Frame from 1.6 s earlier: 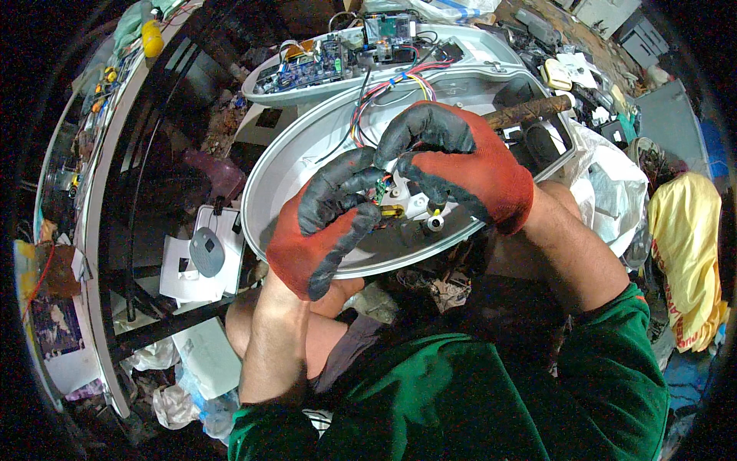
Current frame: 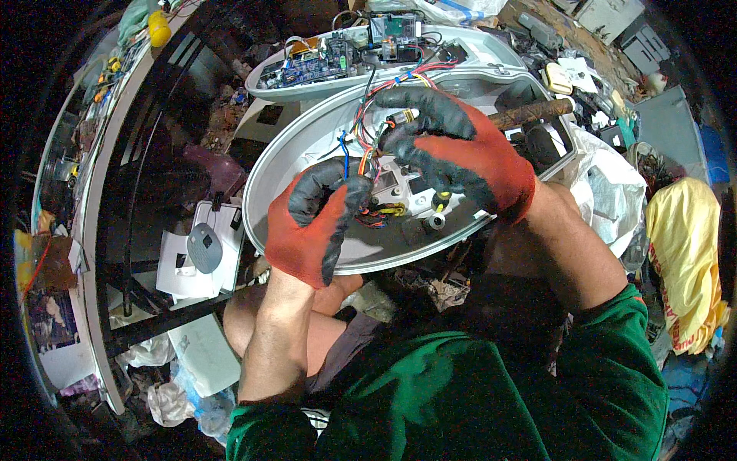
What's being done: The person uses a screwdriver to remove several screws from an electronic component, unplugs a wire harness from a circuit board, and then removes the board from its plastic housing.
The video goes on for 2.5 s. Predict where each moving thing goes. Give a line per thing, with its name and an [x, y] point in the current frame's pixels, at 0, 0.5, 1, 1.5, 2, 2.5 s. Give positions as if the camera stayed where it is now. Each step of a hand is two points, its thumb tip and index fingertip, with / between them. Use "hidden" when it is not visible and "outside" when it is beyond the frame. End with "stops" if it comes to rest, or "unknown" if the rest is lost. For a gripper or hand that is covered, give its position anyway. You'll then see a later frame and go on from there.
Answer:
small green circuit board: [386, 143] [397, 151] [402, 160] [398, 179] [393, 172] [390, 184]
short multicolored wire harness: [359, 165] [368, 170] [378, 181] [373, 191] [383, 187] [364, 199]
left hand: [345, 190]/[344, 172] [355, 196]/[352, 176] [352, 202]/[350, 178] [347, 220]/[349, 198] [361, 230]/[354, 201] [363, 232]/[368, 199]
right hand: [411, 146]/[392, 115] [400, 175]/[387, 140] [406, 189]/[384, 140] [408, 203]/[386, 155] [410, 193]/[398, 149] [407, 203]/[395, 161]

